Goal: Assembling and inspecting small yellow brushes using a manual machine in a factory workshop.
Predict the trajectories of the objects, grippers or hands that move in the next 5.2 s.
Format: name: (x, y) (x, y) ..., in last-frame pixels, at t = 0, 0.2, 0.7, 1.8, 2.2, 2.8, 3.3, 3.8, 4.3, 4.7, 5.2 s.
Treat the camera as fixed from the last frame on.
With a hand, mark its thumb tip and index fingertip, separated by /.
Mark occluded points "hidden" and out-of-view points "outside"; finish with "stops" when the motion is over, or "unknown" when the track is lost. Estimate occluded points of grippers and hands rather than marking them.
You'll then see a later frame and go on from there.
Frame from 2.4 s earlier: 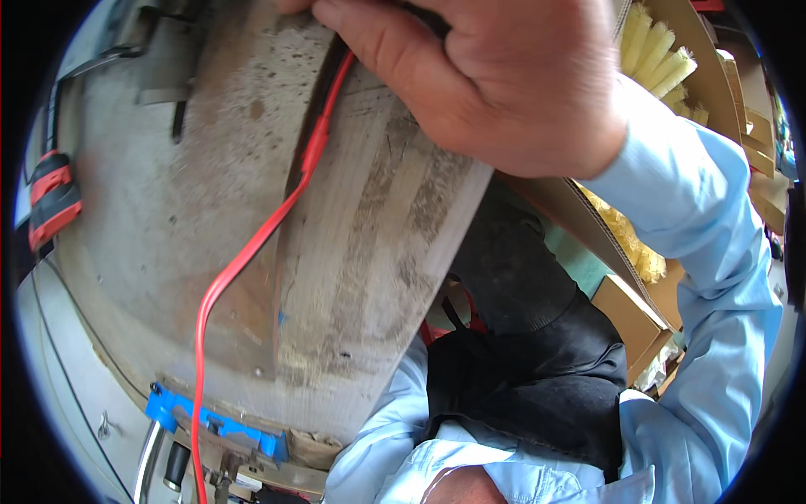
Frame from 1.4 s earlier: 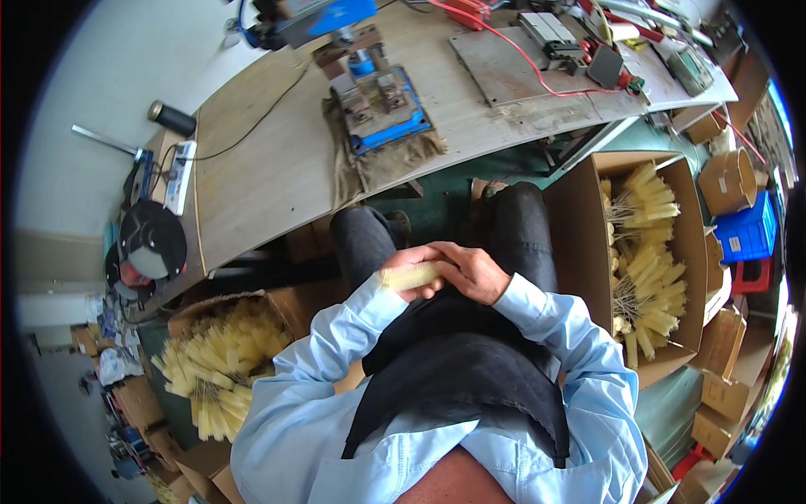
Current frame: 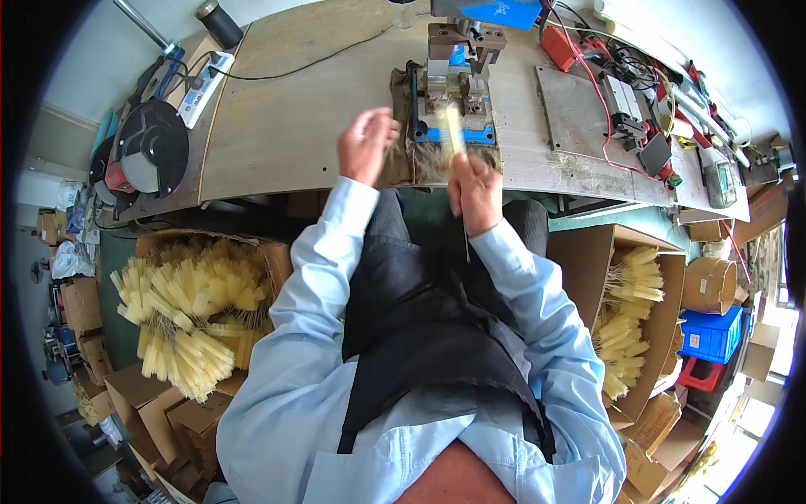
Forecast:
yellow bottle brush: (452, 136) (479, 114) (480, 111) (479, 107) (614, 201) hidden hidden hidden hidden hidden hidden
bunch of yellow brushes: hidden hidden hidden hidden hidden hidden (179, 369) (179, 369) (187, 361) (188, 357) (192, 353)
left hand: (394, 122)/(397, 115) (355, 118)/(358, 112) (357, 121)/(359, 114) (354, 122)/(356, 116) (345, 121)/(346, 114) (349, 120)/(349, 113) (251, 279)/(247, 271) (164, 326)/(146, 325) (187, 321)/(153, 317) (190, 319)/(160, 316) (194, 317)/(168, 315)
right hand: (458, 160)/(446, 177) (482, 130)/(471, 149) (483, 123)/(473, 138) (490, 119)/(478, 134) (614, 218)/(597, 216) (647, 291)/(649, 292) (420, 283)/(415, 278) (405, 282)/(404, 282) (397, 275)/(401, 278) (393, 272)/(400, 277) (396, 268)/(403, 275)

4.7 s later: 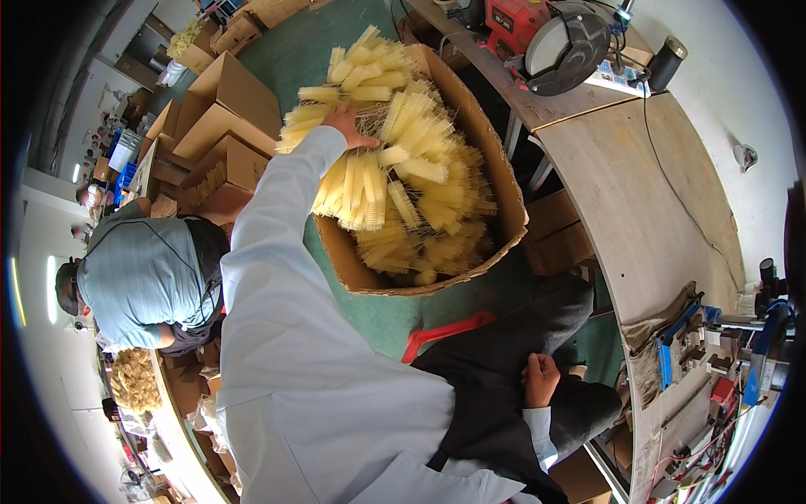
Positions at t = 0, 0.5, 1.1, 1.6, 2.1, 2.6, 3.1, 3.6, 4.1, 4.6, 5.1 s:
bunch of yellow brushes: (345, 170) (351, 173) (355, 181) (356, 187) (350, 195) (346, 195) (340, 196) (319, 162) (291, 73) (630, 90) (701, 137)
left hand: (374, 144)/(354, 103) (379, 148)/(359, 112) (389, 168)/(373, 127) (386, 169)/(381, 128) (373, 166)/(382, 125) (382, 146)/(376, 111) (369, 136)/(363, 106) (340, 91)/(341, 69) outside (726, 107)/(729, 78) (693, 187)/(698, 200)
right hand: (534, 354)/(530, 360) (537, 354)/(533, 361) (541, 353)/(535, 360) (546, 358)/(540, 364) (542, 360)/(536, 362) (543, 358)/(537, 359) (554, 358)/(546, 361) (558, 358)/(550, 360) (562, 359)/(556, 359) (564, 362)/(558, 363) (561, 367)/(555, 367)

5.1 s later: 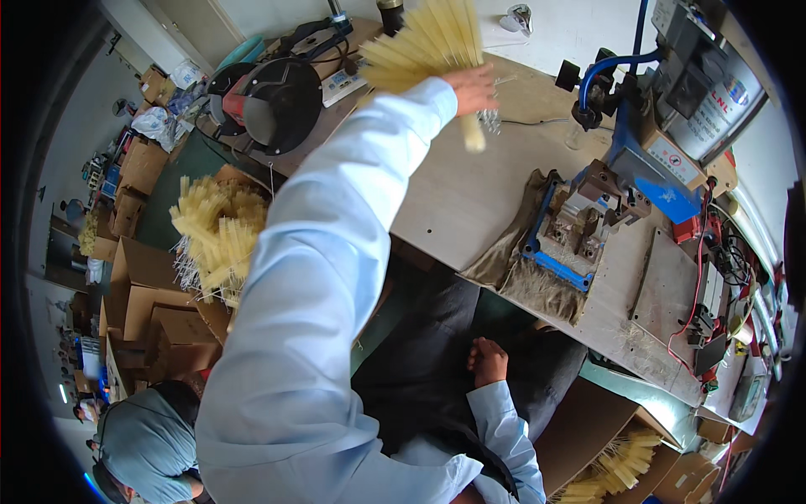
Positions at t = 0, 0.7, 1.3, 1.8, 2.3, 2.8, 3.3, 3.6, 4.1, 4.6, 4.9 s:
bunch of yellow brushes: (435, 53) (434, 93) stops
bunch of yellow brushes: hidden hidden hidden hidden hidden hidden (284, 296) (313, 289) (352, 308) (360, 306) (372, 304)
left hand: (470, 97)/(489, 102) (242, 264)/(239, 255) (277, 204)/(273, 199) (219, 221)/(221, 214) (235, 276)/(233, 262) (198, 239)/(196, 228) (330, 336)/(337, 329) (325, 333)/(326, 313) (221, 282)/(218, 269) (198, 289)/(200, 280) (187, 286)/(188, 269)
right hand: (483, 339)/(477, 343) (483, 336)/(478, 340) (487, 336)/(483, 341) (488, 336)/(483, 340) (487, 333)/(482, 337) (488, 332)/(483, 337) (366, 324)/(365, 333) (353, 343)/(350, 347) (372, 349)/(367, 357) (374, 348)/(369, 355) (382, 344)/(375, 350)

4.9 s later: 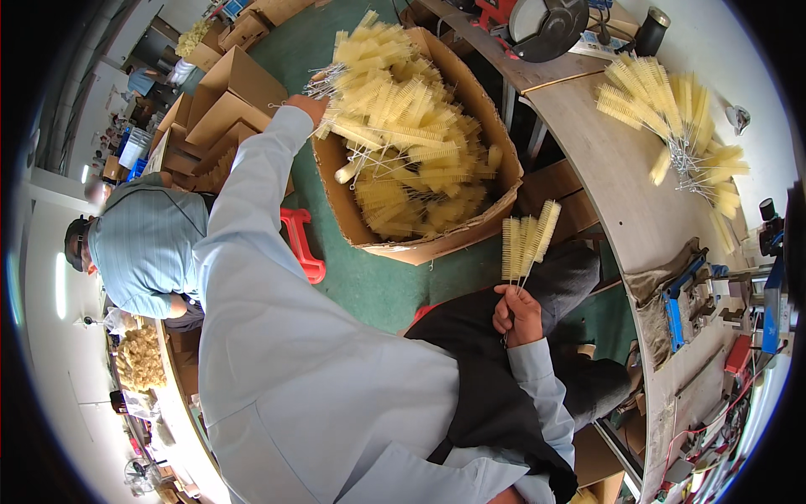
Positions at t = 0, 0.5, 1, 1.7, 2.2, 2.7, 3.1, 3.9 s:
bunch of yellow brushes: (526, 246) (522, 250) (525, 252) (529, 255) (529, 255) (535, 182) (562, 218) (535, 246)
left hand: (315, 113)/(324, 98) (328, 147)/(329, 145) (268, 120)/(271, 114) (376, 116)/(368, 108) (372, 96)/(361, 90) (440, 140)/(440, 144) (491, 255)/(500, 229) (353, 101)/(363, 94)
right hand: (513, 287)/(499, 288) (510, 292)/(500, 287) (513, 289)/(503, 284) (517, 290)/(507, 286) (517, 290)/(507, 286) (506, 234)/(503, 229) (527, 233)/(522, 236) (512, 272)/(507, 284)

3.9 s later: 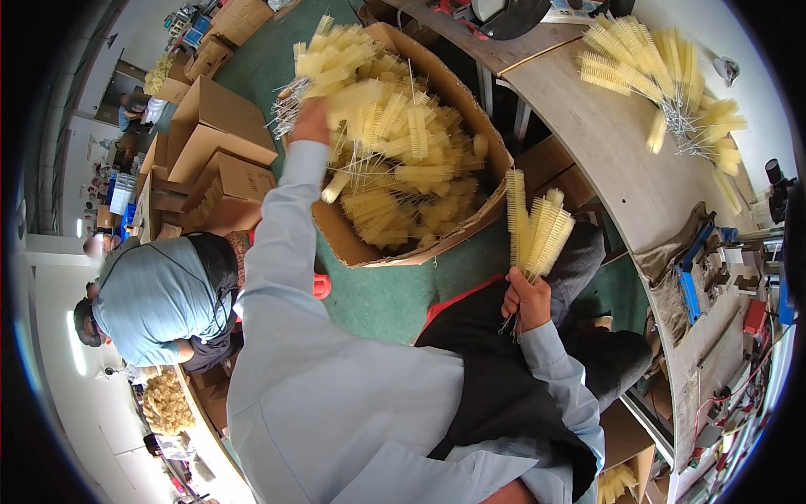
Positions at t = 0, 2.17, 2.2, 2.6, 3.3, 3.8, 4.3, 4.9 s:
bunch of yellow brushes: (536, 237) (546, 243) (546, 243) (546, 240) (561, 193) (669, 225) (709, 207) (682, 190)
left hand: (322, 115)/(331, 105) (352, 156)/(333, 143) (354, 158)/(334, 146) (370, 150)/(354, 148) (477, 145)/(458, 134) (635, 256)/(633, 221) (497, 187)/(494, 173) (488, 145)/(497, 142)
right hand: (517, 268)/(512, 280) (529, 270)/(520, 278) (529, 270)/(520, 278) (525, 272)/(520, 283) (525, 236)/(524, 236) (627, 256)/(635, 234) (665, 228)/(658, 233) (634, 220)/(634, 213)

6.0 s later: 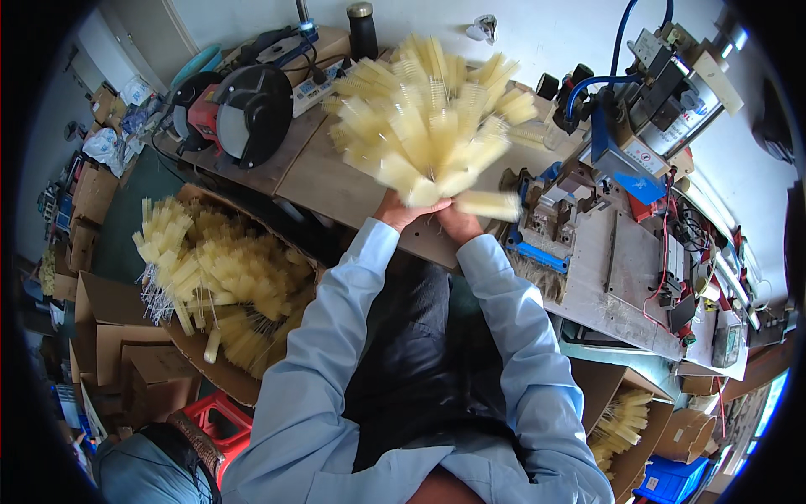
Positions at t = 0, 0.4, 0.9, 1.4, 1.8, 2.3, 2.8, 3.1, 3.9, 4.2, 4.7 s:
bunch of yellow brushes: (426, 145) (421, 166) (360, 112) (371, 164) (370, 177) (381, 163) (430, 239) (432, 248) (425, 160) stops
yellow bottle brush: hidden hidden hidden hidden hidden hidden (488, 235) (551, 247) (541, 225) (541, 222) (546, 191)
left hand: (449, 202)/(440, 163) (441, 226)/(451, 216) (290, 127)/(290, 116) (358, 126)/(351, 116) (362, 144)/(358, 133) (388, 221)/(384, 209) (460, 289)/(464, 282) (461, 310)/(461, 297) (440, 197)/(454, 197) (447, 200)/(456, 197) (451, 203)/(460, 199)
right hand: (424, 197)/(424, 180) (404, 245)/(401, 236) (441, 321)/(434, 322) (450, 318)/(447, 323) (450, 316)/(446, 321) (458, 312)/(455, 313) (475, 256)/(473, 255) (541, 253)/(528, 259) (539, 238)/(527, 250) (540, 235)/(528, 244) (556, 223)/(532, 225)

